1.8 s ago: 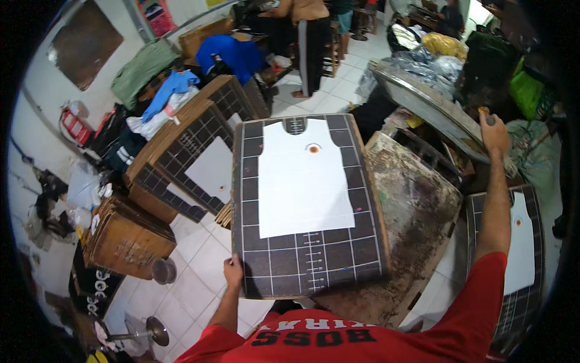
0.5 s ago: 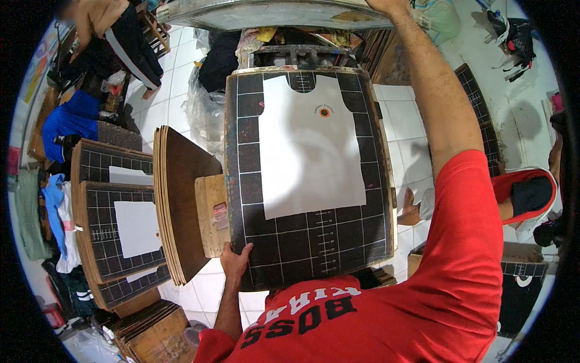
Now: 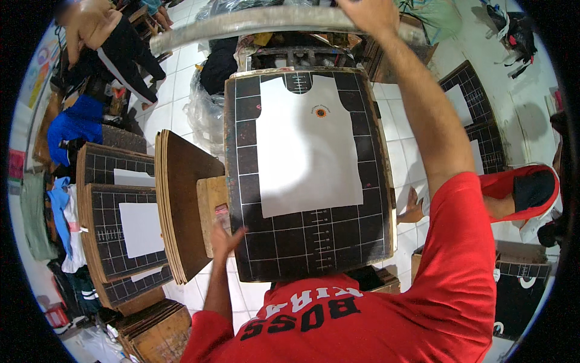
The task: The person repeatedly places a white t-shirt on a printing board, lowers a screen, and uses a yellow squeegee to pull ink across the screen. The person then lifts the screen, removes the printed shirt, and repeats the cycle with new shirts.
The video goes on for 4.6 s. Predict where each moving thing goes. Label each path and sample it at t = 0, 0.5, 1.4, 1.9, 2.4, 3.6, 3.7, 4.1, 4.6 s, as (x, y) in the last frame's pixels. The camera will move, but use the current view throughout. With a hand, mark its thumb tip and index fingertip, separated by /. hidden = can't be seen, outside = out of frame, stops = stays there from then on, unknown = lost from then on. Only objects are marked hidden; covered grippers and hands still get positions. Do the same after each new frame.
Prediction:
hinged metal screen-printing frame: (285, 22) (288, 103) (286, 105) (287, 106) (284, 106) (302, 21) (307, 19) (302, 25) (275, 23)
small squeegee with yellow ink: hidden (326, 134) (323, 108) (326, 125) (326, 104) outside outside outside outside
black grid board with white shirt: hidden hidden hidden hidden hidden (166, 205) (167, 205) (160, 194) (199, 187)
left hand: (245, 227)/(222, 218) (218, 148)/(227, 153) (260, 169)/(242, 149) (253, 167)/(246, 152) (258, 165)/(244, 153) (159, 207)/(167, 207) (161, 207)/(166, 206) (161, 208)/(157, 209) (221, 262)/(218, 263)
right hand: outside (324, 137)/(329, 130) (331, 111)/(327, 103) (335, 130)/(329, 122) (332, 106)/(328, 97) outside outside outside outside

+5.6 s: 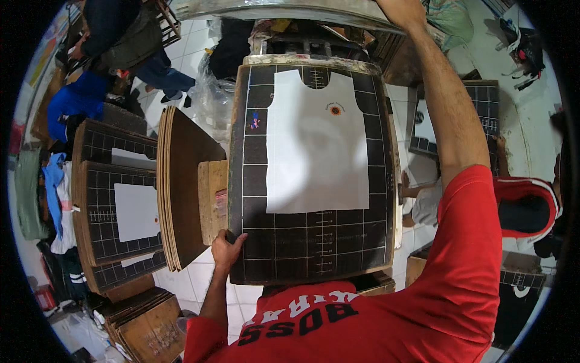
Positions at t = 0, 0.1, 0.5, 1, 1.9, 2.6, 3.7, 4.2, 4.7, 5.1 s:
hinged metal screen-printing frame: (290, 9) (296, 9) (299, 8) (314, 17) (303, 94) (300, 98) (298, 97) (292, 85) (295, 21) (313, 8)
small squeegee with yellow ink: hidden hidden hidden hidden (338, 126) (340, 103) (340, 95) (353, 128) (398, 11) outside
left hand: (243, 234)/(227, 235) (247, 235)/(231, 236) (250, 236)/(235, 237) (246, 235)/(224, 233) (250, 144)/(230, 141) (268, 164)/(254, 137) (268, 154)/(254, 140) (271, 140)/(254, 124) (155, 187)/(152, 191) (168, 208)/(166, 205)
right hand: outside outside outside outside (345, 131)/(342, 122) (348, 109)/(343, 97) (346, 99)/(343, 88) (346, 133)/(355, 120) (384, 4)/(398, 7) outside

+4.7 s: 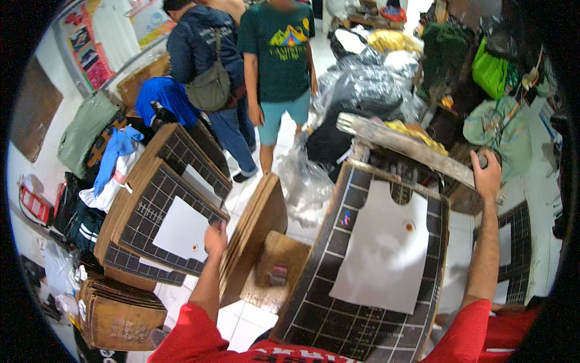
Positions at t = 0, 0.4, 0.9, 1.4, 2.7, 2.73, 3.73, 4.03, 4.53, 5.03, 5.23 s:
hinged metal screen-printing frame: (408, 148) (420, 136) (418, 134) (413, 125) (421, 139) (422, 140) (425, 144) (426, 145) (390, 209) (382, 209) (381, 209)
small squeegee with yellow ink: (481, 160) (488, 142) (486, 142) (475, 122) hidden hidden hidden hidden (408, 246) (413, 218) (408, 231)
black grid board with white shirt: hidden (245, 235) (233, 223) (248, 243) (367, 277) (368, 277) (367, 277) (369, 273) stops
left hand: (226, 226)/(220, 227) (226, 249)/(224, 245) (217, 247)/(211, 241) (211, 321)/(212, 310) (284, 319)/(268, 312) (285, 319)/(270, 312) (286, 317)/(267, 303) (291, 312)/(273, 298) (315, 211)/(319, 216) (341, 255)/(338, 230) (337, 257)/(337, 231)
right hand: (474, 153)/(482, 155) (480, 136)/(491, 137) (478, 136)/(488, 135) (471, 118)/(479, 116) (469, 139)/(476, 144) (469, 137)/(477, 141) (475, 116)/(483, 119) (471, 133)/(478, 137) (404, 247)/(411, 243) (417, 224)/(416, 215) (413, 238)/(413, 230)

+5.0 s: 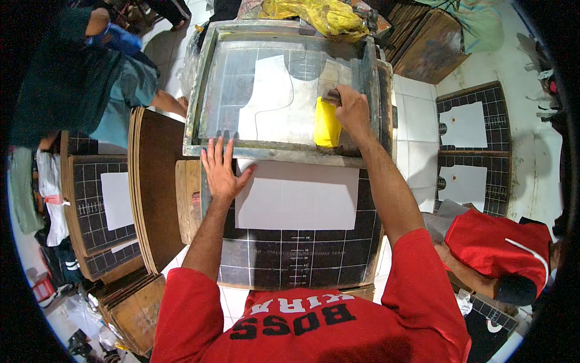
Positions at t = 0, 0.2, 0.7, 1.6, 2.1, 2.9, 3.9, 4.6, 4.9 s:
hinged metal screen-printing frame: (284, 93) (284, 92) (286, 92) (284, 92) (269, 78) outside outside outside outside
small squeegee with yellow ink: (333, 96) (330, 115) (328, 118) (337, 95) (350, 136) outside outside outside outside
black grid board with white shirt: hidden hidden hidden hidden hidden (158, 183) (178, 188) (215, 189) (295, 176)
left hand: (249, 166)/(230, 139) (246, 169)/(229, 140) (242, 167)/(230, 140) (241, 160)/(230, 144) (242, 149)/(225, 127) (151, 196)/(153, 192) (230, 283)/(216, 277) (151, 247)/(157, 251) (218, 241)/(204, 239)
right hand: (341, 103)/(337, 91) (340, 123)/(336, 112) (339, 126)/(336, 114) (343, 106)/(340, 92) (336, 137)/(356, 127) outside outside outside outside

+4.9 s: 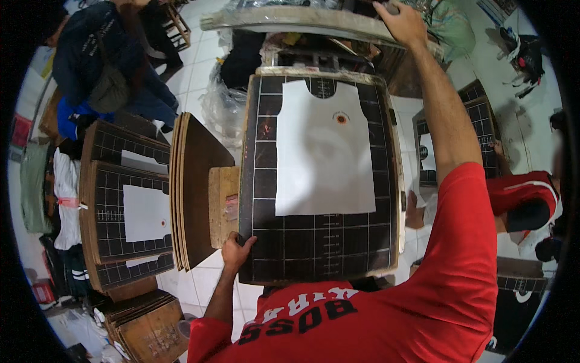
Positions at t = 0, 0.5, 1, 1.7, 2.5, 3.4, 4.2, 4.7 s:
hinged metal screen-printing frame: (313, 23) (307, 17) (322, 31) (325, 51) (310, 105) (308, 106) (309, 104) (319, 93)
small squeegee with yellow ink: (391, 8) hidden hidden (383, 37) (347, 111) (346, 126) (348, 103) (361, 129)
left hand: (253, 237)/(237, 238) (260, 240)/(243, 239) (258, 237)/(242, 238) (253, 201)/(236, 188) (285, 162)/(266, 140) (278, 166)/(268, 141) (280, 158)/(269, 145) (285, 140)/(267, 122)
right hand: (377, 6)/(391, 6) outside outside (370, 35)/(384, 34) (355, 116)/(350, 106) (354, 131)/(350, 119) (353, 109)/(352, 99) (357, 130)/(365, 120)

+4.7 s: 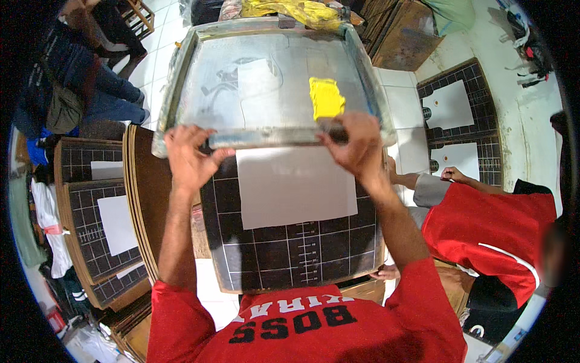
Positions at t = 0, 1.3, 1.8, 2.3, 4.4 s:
hinged metal screen-printing frame: (274, 86) outside outside outside hidden
small squeegee with yellow ink: (333, 131) outside outside outside hidden
black grid board with white shirt: hidden (111, 220) (197, 199) (203, 201) (293, 175)
left hand: (235, 153)/(212, 132) (104, 225)/(101, 229) (260, 287)/(237, 279) (165, 283)/(176, 285) (217, 234)/(194, 219)
right hand: (328, 132)/(339, 119) outside outside outside unknown

